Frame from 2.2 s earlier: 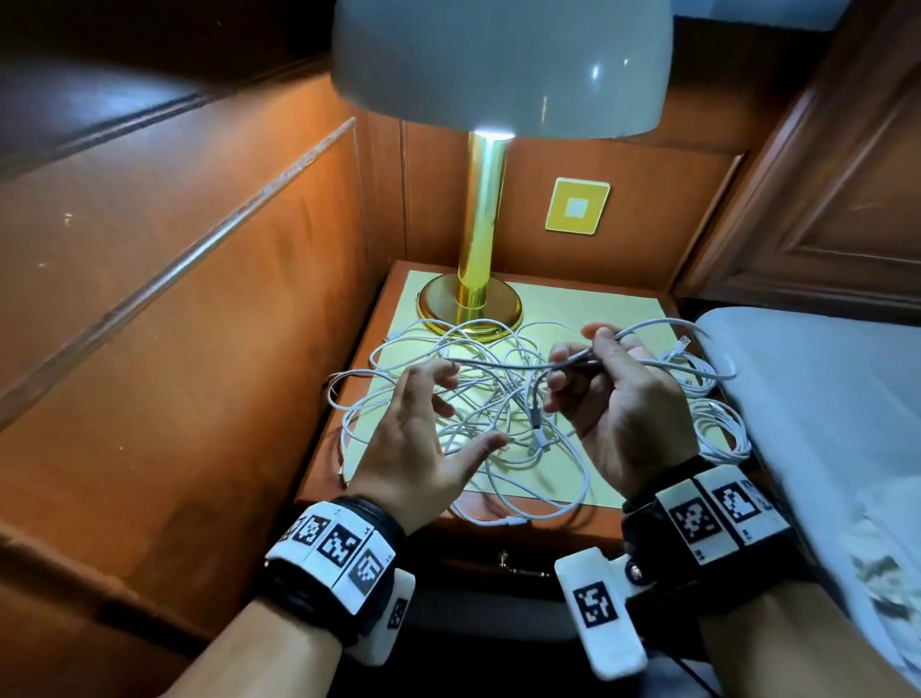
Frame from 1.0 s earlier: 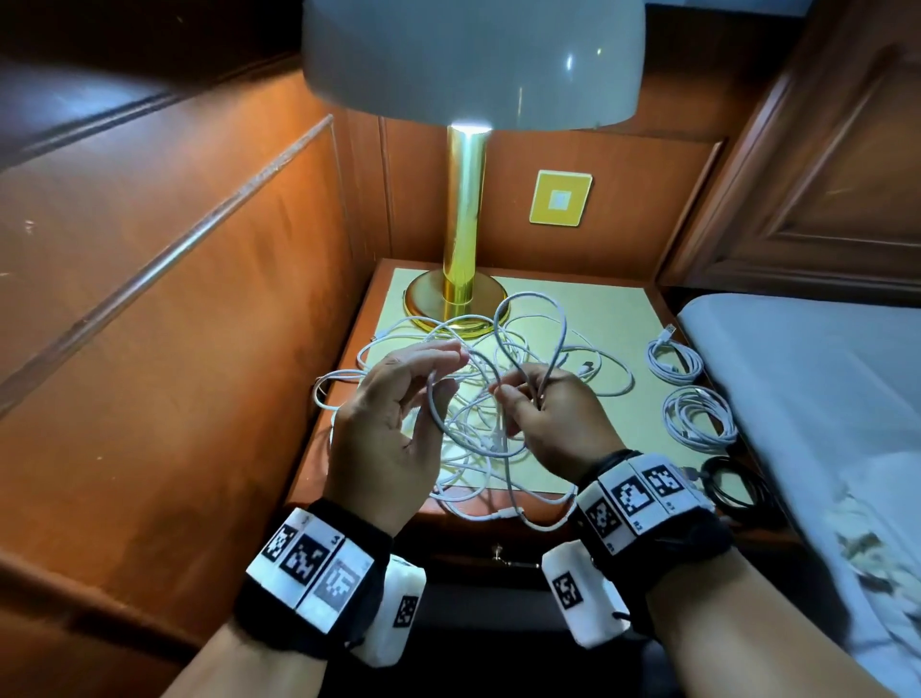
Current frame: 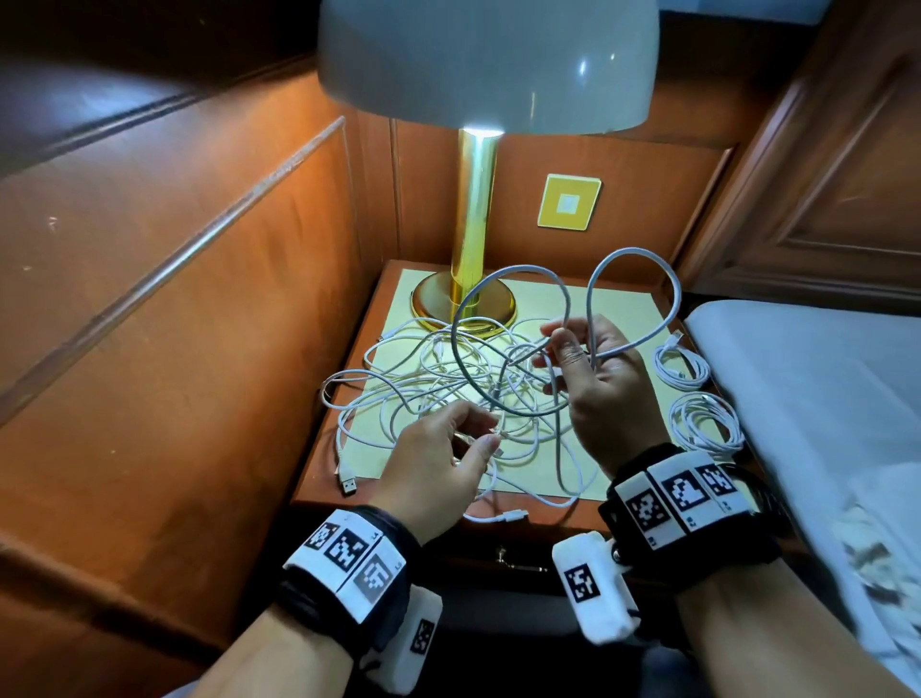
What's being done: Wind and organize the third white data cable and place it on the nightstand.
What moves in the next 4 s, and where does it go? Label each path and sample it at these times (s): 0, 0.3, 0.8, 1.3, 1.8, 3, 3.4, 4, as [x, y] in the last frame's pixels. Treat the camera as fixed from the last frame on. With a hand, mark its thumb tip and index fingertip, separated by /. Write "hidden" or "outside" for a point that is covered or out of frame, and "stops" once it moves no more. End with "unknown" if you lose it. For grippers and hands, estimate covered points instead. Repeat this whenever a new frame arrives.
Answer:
white data cable: [554, 338] [575, 326] [515, 361] [518, 346] [570, 300] outside [751, 629] [769, 554]
left hand: [495, 434]/[496, 426] [455, 400]/[430, 326] [432, 395]/[465, 333] [386, 372]/[360, 295] [251, 318]/[260, 287] [758, 649]/[826, 648] [793, 541]/[778, 565] [752, 563]/[776, 565]
right hand: [561, 330]/[545, 334] [586, 329]/[564, 341] [482, 374]/[497, 379] [507, 352]/[496, 359] [598, 310]/[588, 310] outside outside [814, 565]/[793, 537]

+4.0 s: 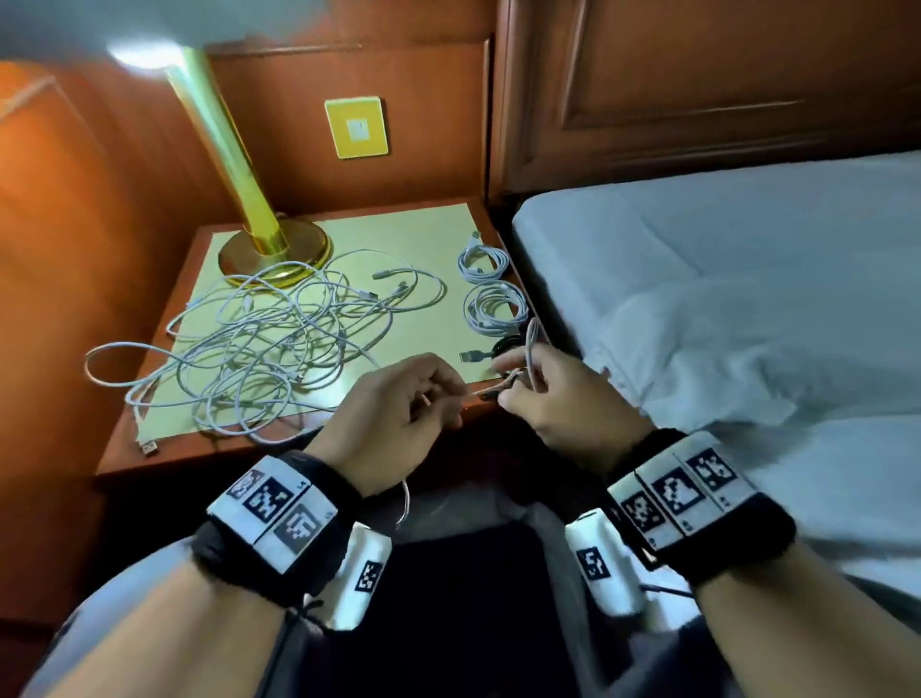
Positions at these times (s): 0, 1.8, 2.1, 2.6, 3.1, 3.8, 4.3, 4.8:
white data cable: [468, 391] [327, 598] [295, 599] [230, 563] [230, 551] [160, 536] [193, 553] [242, 449]
white data cable: hidden outside outside [166, 595] [81, 421] [266, 515] [278, 439] [129, 133]
left hand: [454, 402]/[463, 397] [336, 543]/[359, 561] [287, 538]/[315, 549] [213, 528]/[234, 538] [267, 464]/[267, 453] [165, 434]/[214, 436] [193, 433]/[201, 416] [211, 470]/[235, 461]
right hand: [504, 389]/[493, 373] outside/[440, 697] [381, 627]/[383, 637] [215, 259]/[179, 257] [118, 129]/[76, 135] [287, 494]/[266, 467] [279, 310]/[293, 334] outside

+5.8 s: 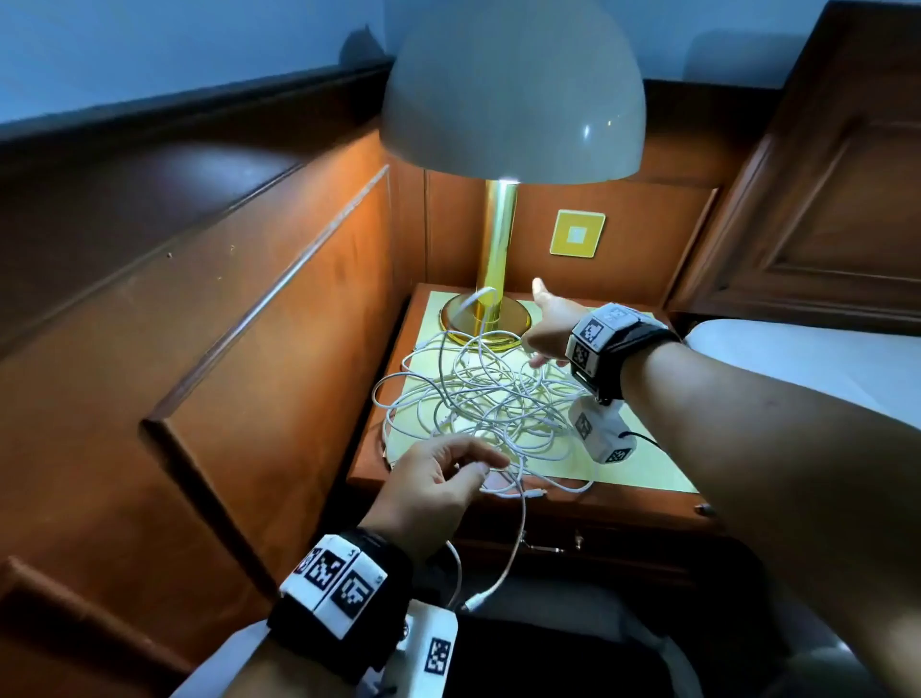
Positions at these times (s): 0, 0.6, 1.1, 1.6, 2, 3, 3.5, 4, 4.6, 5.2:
white data cable: [504, 496] [511, 441] [736, 472] [814, 534] [809, 499] [773, 493] [771, 498] [774, 485] [742, 462] [770, 482]
left hand: [487, 462]/[505, 466] [455, 421]/[463, 423] [642, 480]/[663, 475] [807, 485]/[814, 475] [789, 461]/[774, 467] [749, 448]/[767, 442] [760, 451]/[769, 452] [742, 433]/[764, 434] [713, 413]/[721, 410] [746, 436]/[761, 435]
right hand: [539, 341]/[540, 277] [593, 455]/[627, 515] outside [845, 509]/[812, 519] [828, 472]/[799, 478] [819, 494]/[795, 470] [783, 500]/[809, 502] [804, 491]/[792, 507] [793, 510]/[798, 516] [814, 484]/[780, 507]

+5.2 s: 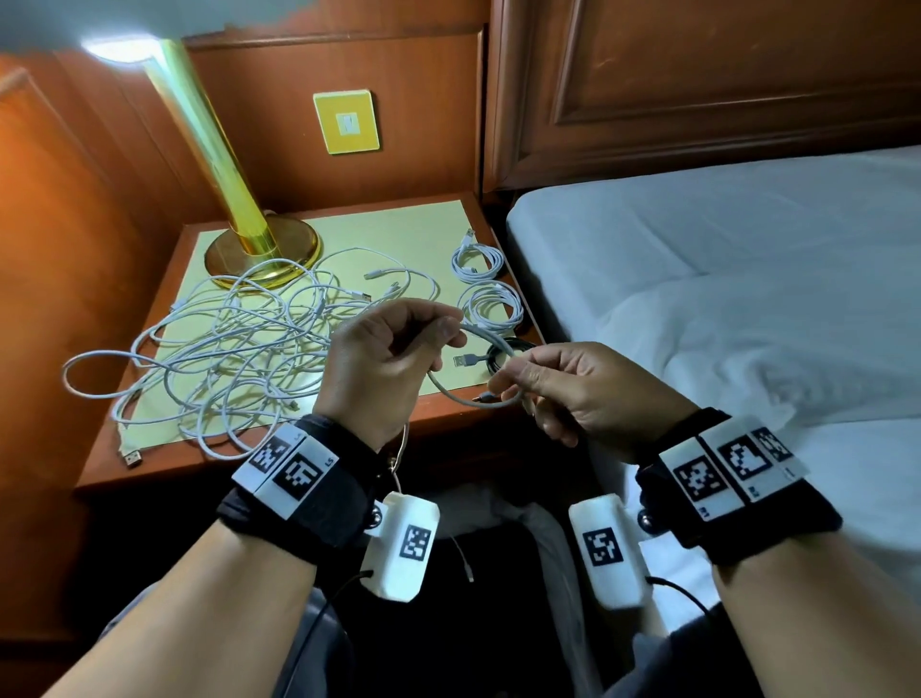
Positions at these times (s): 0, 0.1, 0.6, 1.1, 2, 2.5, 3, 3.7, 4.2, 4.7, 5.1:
white data cable: [472, 367] [471, 368] [539, 305] [555, 315] [491, 393] [486, 399] [483, 389] [532, 319] [556, 302] [537, 323] [480, 403]
left hand: [448, 323]/[458, 318] [446, 319]/[455, 317] [449, 352]/[462, 342] [453, 386]/[460, 381] [483, 371]/[454, 365] [472, 373]/[462, 354] [461, 370]/[478, 336] [440, 347]/[459, 322] [455, 388]/[469, 378] [471, 393]/[476, 386] [457, 359]/[454, 349]
right hand: [504, 358]/[489, 389] [510, 356]/[488, 385] [599, 287]/[589, 298] [597, 300]/[582, 328] [516, 357]/[511, 382] [504, 349]/[513, 386] [518, 349]/[502, 381] [586, 285]/[583, 324] [582, 289]/[556, 320] [539, 314]/[516, 339] [490, 350]/[503, 410]

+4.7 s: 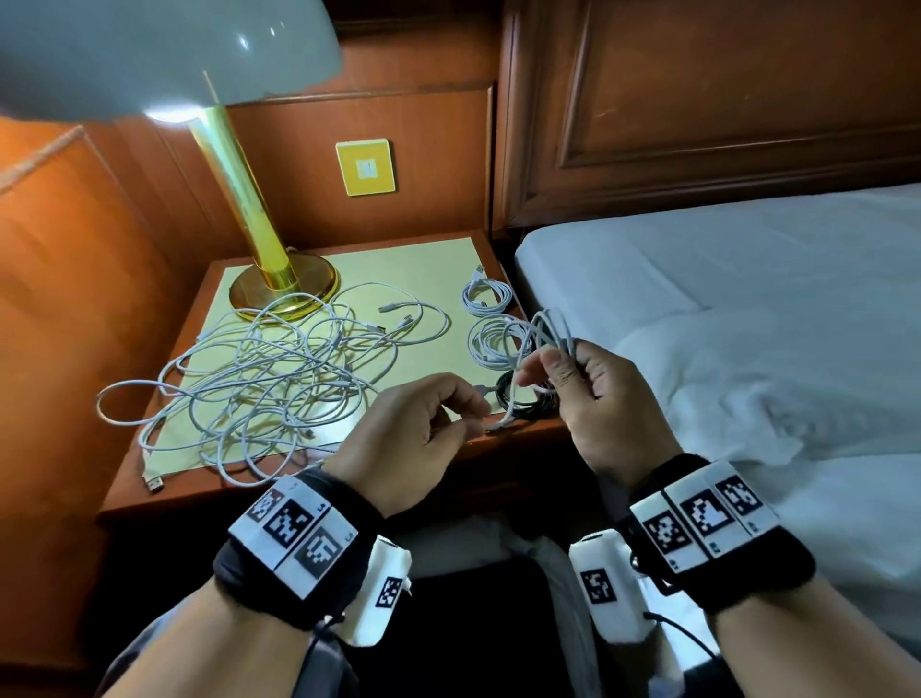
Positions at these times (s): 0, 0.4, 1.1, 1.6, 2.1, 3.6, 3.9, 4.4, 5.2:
white data cable: [544, 357] [490, 433] [505, 413] [501, 392] [482, 398] [484, 379] [482, 379] [521, 373] [507, 376]
left hand: [481, 424]/[486, 417] [469, 391]/[465, 381] [490, 386]/[471, 423] [424, 360]/[445, 344] [401, 343]/[424, 330] [476, 391]/[468, 347] [504, 419]/[472, 349] [503, 455]/[485, 396] [483, 383]/[495, 384]
right hand: [546, 349]/[524, 372] [500, 382]/[513, 441] [530, 362]/[526, 399] [540, 348]/[541, 388] [515, 368]/[513, 406] [526, 353]/[515, 391] [530, 355]/[518, 392] [562, 336]/[545, 368] [555, 343]/[543, 372]

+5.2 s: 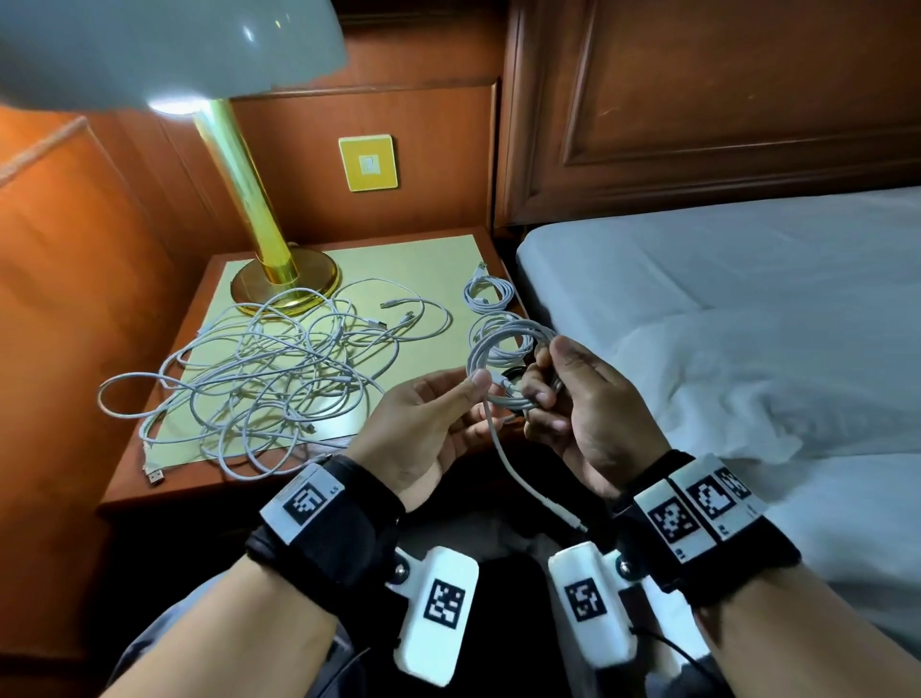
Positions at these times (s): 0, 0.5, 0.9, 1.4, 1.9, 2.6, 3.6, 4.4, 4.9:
white data cable: [509, 371] [510, 372] [508, 378] [505, 375] [442, 320] [512, 364] [494, 361] [521, 388] [516, 389]
left hand: [486, 378]/[497, 380] [489, 375]/[490, 377] [510, 367]/[499, 391] [495, 389]/[496, 391] [436, 339]/[441, 342] [494, 374]/[503, 382] [484, 359]/[472, 384] [513, 373]/[497, 400] [503, 374]/[478, 380]
right hand: [558, 339]/[546, 367] [556, 340]/[537, 369] [548, 344]/[530, 375] [539, 344]/[522, 372] [506, 378]/[499, 397] [518, 382]/[517, 369] [530, 348]/[554, 353] [542, 342]/[538, 339] [526, 355]/[532, 354]

